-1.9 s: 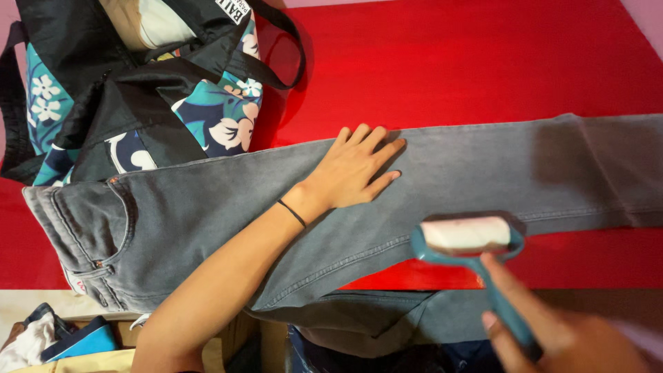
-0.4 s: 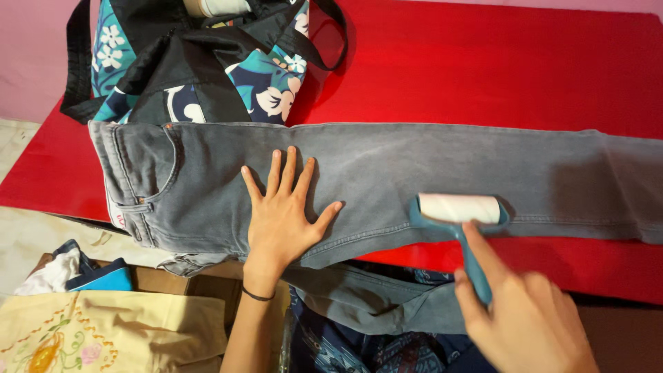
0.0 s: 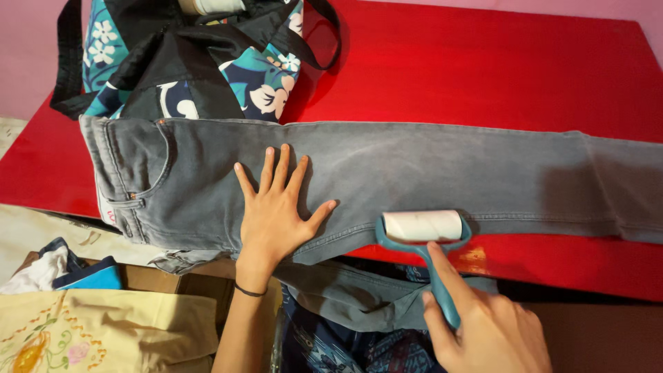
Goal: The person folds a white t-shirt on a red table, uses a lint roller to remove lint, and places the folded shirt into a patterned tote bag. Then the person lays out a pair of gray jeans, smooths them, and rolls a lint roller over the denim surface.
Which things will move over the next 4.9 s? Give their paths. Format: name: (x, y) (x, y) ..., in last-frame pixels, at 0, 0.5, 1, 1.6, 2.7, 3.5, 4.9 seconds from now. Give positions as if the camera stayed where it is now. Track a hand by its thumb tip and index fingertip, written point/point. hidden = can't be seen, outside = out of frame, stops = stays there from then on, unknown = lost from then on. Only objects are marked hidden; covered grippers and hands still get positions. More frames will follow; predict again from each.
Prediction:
teal lint roller: (424, 238) (416, 161) (409, 136) (407, 144) (402, 239) (377, 204) (377, 138)
left hand: (333, 203)/(302, 157) (350, 212)/(320, 165) (409, 230)/(374, 163) (432, 229)/(414, 187) (419, 298)/(400, 289) (391, 260)/(378, 226) (386, 175)/(372, 148)
right hand: (432, 302)/(440, 247) (411, 203)/(422, 162) (393, 184)/(413, 140) (446, 132)/(434, 116) (448, 137)/(439, 124) (447, 138)/(437, 123) (453, 140)/(442, 124)

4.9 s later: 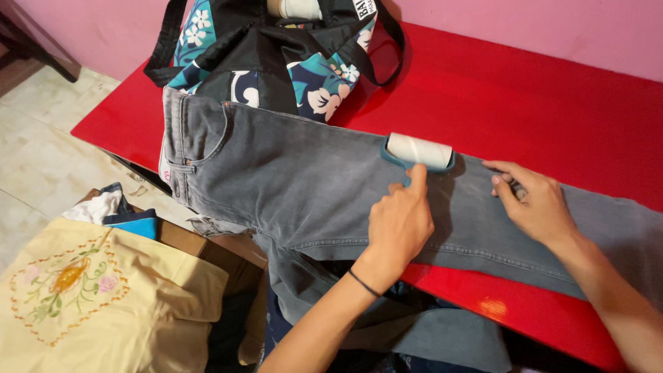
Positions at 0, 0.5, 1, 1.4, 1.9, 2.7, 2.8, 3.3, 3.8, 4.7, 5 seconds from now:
teal lint roller: (417, 161) (411, 187) (404, 219) (404, 221) (395, 224) (396, 212) (394, 211) (432, 232) (432, 226) (436, 179) (469, 210)
gray jeans: (347, 192) (347, 192) (347, 192) (341, 191) (346, 173) (390, 182) (395, 180) (416, 198) (460, 224) (455, 211) (455, 211)
left hand: (417, 199)/(411, 170) (416, 222)/(403, 204) (408, 266)/(394, 244) (403, 283)/(392, 244) (401, 270)/(383, 244) (405, 253)/(390, 246) (402, 252)/(387, 245) (428, 270)/(411, 265) (432, 269)/(415, 257) (415, 212)/(400, 200) (471, 262)/(450, 224)
right hand: (495, 181)/(488, 163) (482, 186)/(476, 167) (397, 143)/(390, 126) (311, 131)/(317, 126) (329, 97)/(331, 90) (612, 220)/(662, 203) (629, 228)/outside (620, 242)/(651, 251) (589, 267)/(612, 250) (603, 219)/(635, 198) (602, 214)/(636, 192)

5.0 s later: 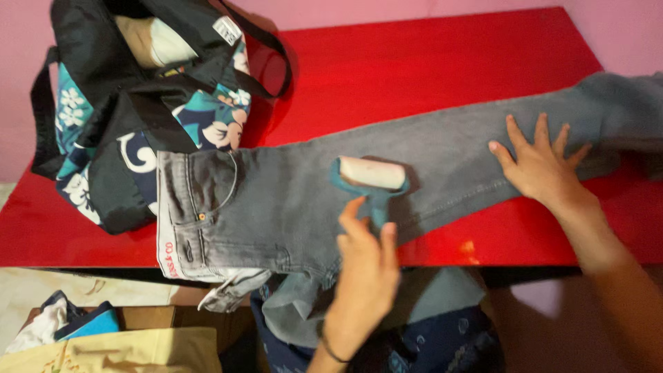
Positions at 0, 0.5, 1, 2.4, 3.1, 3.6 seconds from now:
teal lint roller: (372, 183) (447, 194) (437, 215) (402, 132) (428, 210) (404, 225)
left hand: (388, 228)/(362, 202) (458, 247)/(446, 222) (373, 210)/(367, 188) (368, 204)/(325, 165) (365, 206)/(325, 167) (352, 199)/(325, 168)
right hand: (489, 145)/(508, 118) (473, 280)/(481, 235) (459, 280)/(471, 235) (412, 176)/(426, 138) (445, 277)/(457, 228) (425, 292)/(432, 239)

